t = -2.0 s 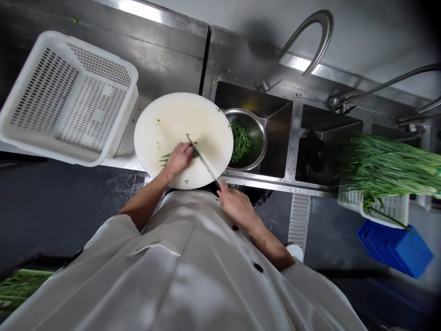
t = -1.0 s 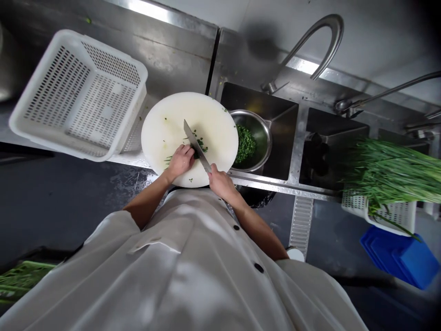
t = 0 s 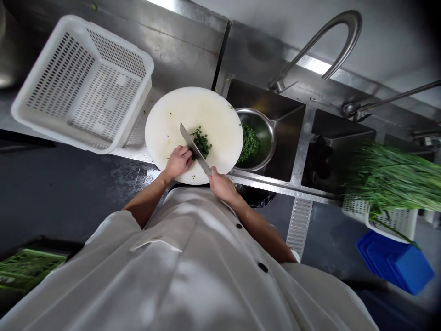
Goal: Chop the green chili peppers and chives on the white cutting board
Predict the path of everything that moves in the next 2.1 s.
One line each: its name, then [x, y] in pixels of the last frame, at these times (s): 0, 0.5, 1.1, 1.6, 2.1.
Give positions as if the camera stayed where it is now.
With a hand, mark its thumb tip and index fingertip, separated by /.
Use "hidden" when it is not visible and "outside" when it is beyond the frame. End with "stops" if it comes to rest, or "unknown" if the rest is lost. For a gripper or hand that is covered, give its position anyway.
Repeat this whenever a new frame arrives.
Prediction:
steel cleaver with black handle: [195, 150] [196, 156] [188, 154] [187, 152] [248, 136]
small handful of chives: [190, 155] [189, 160] [187, 162] [180, 158] hidden
left hand: [191, 158]/[192, 160] [187, 159]/[189, 161] [186, 165]/[187, 164] [180, 160]/[183, 158] [171, 154]/[174, 151]
right hand: [212, 179]/[213, 174] [212, 183]/[213, 179] [210, 182]/[210, 177] [206, 176]/[206, 171] [253, 159]/[251, 159]

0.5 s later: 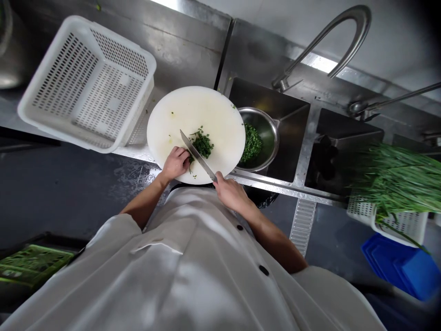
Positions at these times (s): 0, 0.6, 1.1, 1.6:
steel cleaver with black handle: [197, 154] [189, 153] [188, 151] [250, 135]
left hand: [188, 158]/[190, 160] [187, 163]/[188, 163] [181, 159]/[184, 157] [172, 153]/[175, 150]
right hand: [213, 183]/[214, 178] [211, 181]/[211, 176] [207, 176]/[207, 170] [254, 158]/[252, 158]

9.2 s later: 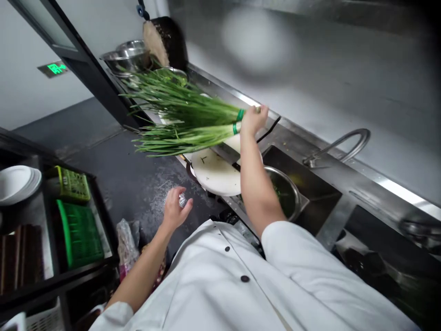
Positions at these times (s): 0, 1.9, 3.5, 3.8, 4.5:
steel cleaver with black handle: hidden [280, 210] [266, 204] [248, 175] [242, 157]
large bunch of chives with green bands: [189, 115] hidden [217, 135] [209, 141] [206, 137]
right hand: [255, 91]/[253, 90] [262, 242]/[267, 246] [250, 221]/[251, 222] [234, 190]/[237, 192] [227, 173]/[233, 169]

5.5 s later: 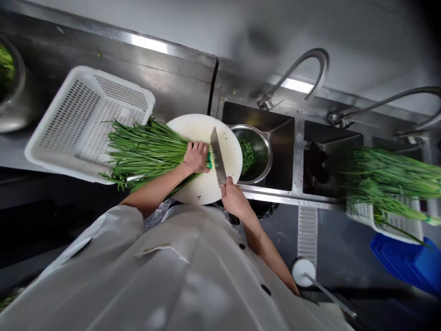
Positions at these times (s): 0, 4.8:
steel cleaver with black handle: [218, 156] [246, 151]
large bunch of chives with green bands: [155, 154] [155, 176]
left hand: [210, 170]/[205, 145] [176, 131]/[174, 119]
right hand: [223, 186]/[223, 185] [240, 175]/[240, 177]

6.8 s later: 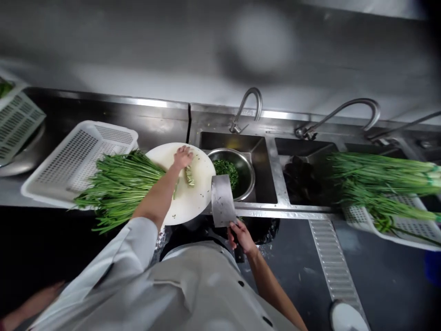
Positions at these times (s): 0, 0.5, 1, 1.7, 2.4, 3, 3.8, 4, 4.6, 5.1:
steel cleaver with black handle: [223, 200] [210, 169] [207, 176] [266, 228] [295, 261] [257, 202] [189, 180] [187, 180] [187, 186] [188, 195]
large bunch of chives with green bands: [124, 187] [124, 187] [124, 187] [124, 187] [124, 187] [128, 188] [130, 189] [129, 190] [129, 188] [133, 188]
pale chive root ends: [189, 173] [192, 173] [196, 173] [261, 215] [266, 228] hidden hidden hidden hidden hidden
right hand: [231, 223]/[231, 228] [210, 188]/[211, 192] [221, 193]/[223, 197] [258, 250]/[257, 256] [282, 276]/[277, 284] [266, 233]/[269, 241] [214, 187]/[215, 184] [216, 185]/[214, 184] [213, 190]/[215, 189] [220, 196]/[223, 196]

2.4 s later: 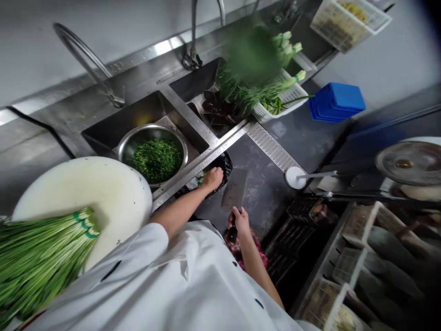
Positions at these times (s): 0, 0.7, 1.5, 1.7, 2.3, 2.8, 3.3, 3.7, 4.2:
steel cleaver with black handle: [235, 188] [178, 172] [92, 210] [89, 213] [94, 219] [100, 228] [113, 218] [75, 196] [73, 203]
large bunch of chives with green bands: [38, 257] [42, 266] [45, 273] [42, 275] [39, 275] [46, 271] [41, 270] [51, 268] [70, 262]
right hand: [234, 206]/[236, 212] [202, 190]/[210, 193] [123, 195]/[126, 190] [122, 193]/[124, 191] [122, 201]/[128, 196] [128, 203]/[136, 197] [134, 193]/[141, 190] [109, 193]/[105, 188] [105, 218]/[106, 221]

